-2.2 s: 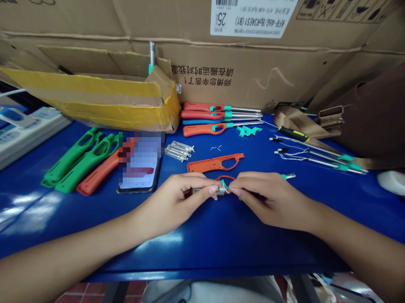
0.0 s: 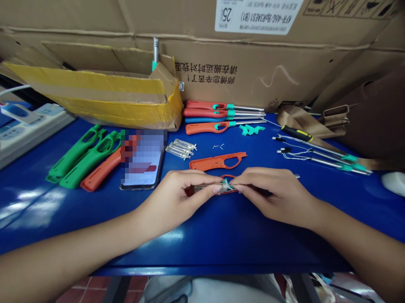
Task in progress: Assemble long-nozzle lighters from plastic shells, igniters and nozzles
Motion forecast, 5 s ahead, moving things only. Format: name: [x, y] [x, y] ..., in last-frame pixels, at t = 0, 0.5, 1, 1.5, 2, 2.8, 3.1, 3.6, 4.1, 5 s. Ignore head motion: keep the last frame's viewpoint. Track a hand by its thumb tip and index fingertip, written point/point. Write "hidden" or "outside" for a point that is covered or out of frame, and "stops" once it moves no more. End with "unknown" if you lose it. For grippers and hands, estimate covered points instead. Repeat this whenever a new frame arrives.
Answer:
left hand: [222, 189]/[229, 186] [222, 190]/[231, 191] [223, 192]/[234, 190] [221, 189]/[232, 186] [221, 192]/[229, 186] [204, 188]/[211, 194] [205, 194]/[209, 195] [205, 197]/[211, 199] [208, 199]/[208, 199] [204, 199]/[208, 196]
right hand: [239, 187]/[229, 190] [238, 190]/[229, 195] [237, 191]/[229, 197] [237, 189]/[230, 191] [236, 190]/[229, 191] [235, 190]/[223, 179] stops

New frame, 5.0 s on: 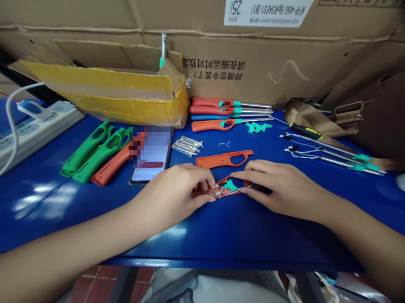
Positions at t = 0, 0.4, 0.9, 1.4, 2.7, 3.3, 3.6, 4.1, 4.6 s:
orange lighter body with long metal nozzle: [226, 188] [230, 181] [230, 183] [231, 183] [232, 182] [235, 179] [236, 181] [233, 182] [232, 182]
orange lighter shell cover: [224, 159] [224, 159] [224, 159] [224, 159] [226, 159] [236, 157] [233, 169] [232, 176] [232, 176]
left hand: [210, 196]/[215, 192] [214, 185]/[218, 183] [218, 187]/[222, 185] [221, 187]/[227, 181] [221, 187]/[227, 178] [220, 178]/[227, 161] [219, 180]/[226, 165] [219, 186]/[228, 174] [217, 185]/[224, 173]
right hand: [245, 188]/[232, 178] [251, 184]/[240, 175] [246, 188]/[238, 176] [248, 189]/[240, 178] [254, 167]/[247, 168] [264, 153]/[255, 150] [255, 164]/[244, 160] [252, 184]/[244, 175] [248, 185]/[242, 174]

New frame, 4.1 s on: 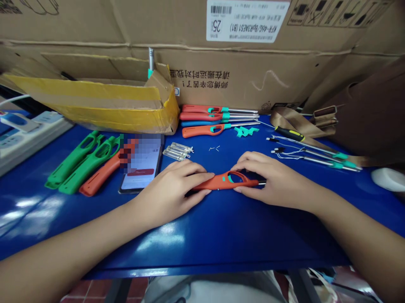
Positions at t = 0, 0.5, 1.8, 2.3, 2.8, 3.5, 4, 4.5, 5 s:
orange lighter body with long metal nozzle: [221, 185] [221, 185] [221, 186] [221, 184] [219, 183] [217, 196] [218, 188] [214, 169] [214, 174]
orange lighter shell cover: [221, 180] [220, 180] [220, 181] [221, 179] [219, 181] [217, 194] [218, 185] [214, 166] [214, 172]
left hand: [208, 190]/[217, 178] [206, 189]/[213, 177] [204, 191]/[207, 180] [204, 186]/[210, 178] [211, 176]/[211, 189] [218, 207]/[221, 200] [211, 197]/[217, 191] [201, 178]/[199, 176] [202, 184]/[203, 180]
right hand: [239, 187]/[232, 178] [236, 187]/[230, 177] [235, 187]/[230, 178] [235, 188]/[232, 182] [236, 200]/[228, 172] [232, 200]/[225, 193] [241, 190]/[237, 189] [260, 164]/[254, 152] [247, 173]/[239, 167]

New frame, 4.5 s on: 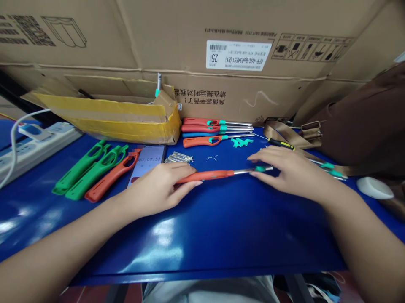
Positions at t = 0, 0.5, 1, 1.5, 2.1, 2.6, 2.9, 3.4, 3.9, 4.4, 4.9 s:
orange lighter body with long metal nozzle: [212, 177] [213, 181] [211, 186] [214, 192] [216, 186] [218, 186] [222, 184] [221, 187] [222, 187] [228, 188] [232, 187]
orange lighter shell cover: [212, 174] [213, 179] [211, 185] [214, 192] [216, 188] hidden hidden hidden hidden hidden hidden
black and yellow screwdriver: [280, 144] [280, 144] [280, 144] [280, 144] [280, 144] [280, 144] [280, 144] [279, 141] [271, 141] [258, 141] [268, 138]
left hand: [201, 185]/[199, 183] [202, 190]/[203, 187] [212, 186]/[207, 201] [209, 201]/[204, 201] [209, 188]/[211, 188] [207, 192]/[212, 176] [205, 192]/[207, 178] [202, 193]/[205, 180] [201, 195]/[204, 181] [204, 200]/[214, 185] [205, 200]/[216, 185]
right hand: [254, 172]/[248, 162] [242, 181]/[235, 175] [238, 188]/[235, 181] [241, 189]/[236, 190] [237, 193]/[237, 190] [242, 188]/[245, 186] [247, 183]/[248, 182] [280, 143]/[278, 141] unknown

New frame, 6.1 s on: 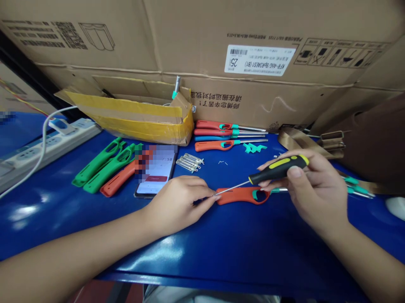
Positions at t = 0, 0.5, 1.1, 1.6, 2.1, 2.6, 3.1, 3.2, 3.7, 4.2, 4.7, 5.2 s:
black and yellow screwdriver: [273, 171] [273, 175] [284, 176] [279, 178] [278, 179] [276, 181] [252, 178] [243, 172] [251, 174] [245, 174] [249, 176] [248, 179]
left hand: [218, 197]/[219, 201] [216, 198]/[215, 202] [223, 209]/[229, 186] [221, 207]/[227, 191] [221, 207]/[227, 190] [222, 207]/[229, 191] [222, 207]/[229, 192] stops
right hand: [285, 166]/[282, 159] [281, 175]/[282, 164] [283, 178]/[286, 160] [274, 185]/[279, 163] [271, 187]/[276, 165] [269, 188]/[273, 167] [240, 181]/[233, 151] [234, 177]/[224, 153] [237, 180]/[241, 142] [254, 176]/[242, 140] [244, 179]/[239, 150] [254, 182]/[239, 144]

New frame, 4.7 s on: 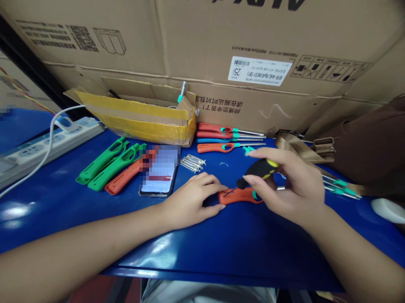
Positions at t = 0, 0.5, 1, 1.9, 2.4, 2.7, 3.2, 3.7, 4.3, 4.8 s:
right hand: [247, 177]/[245, 151] [257, 179]/[246, 145] [254, 179]/[248, 153] [257, 182]/[245, 160] [256, 179]/[246, 154] [260, 183]/[243, 156] [244, 185]/[241, 161] [254, 186]/[240, 154] [246, 184]/[237, 162] [253, 182]/[238, 156]

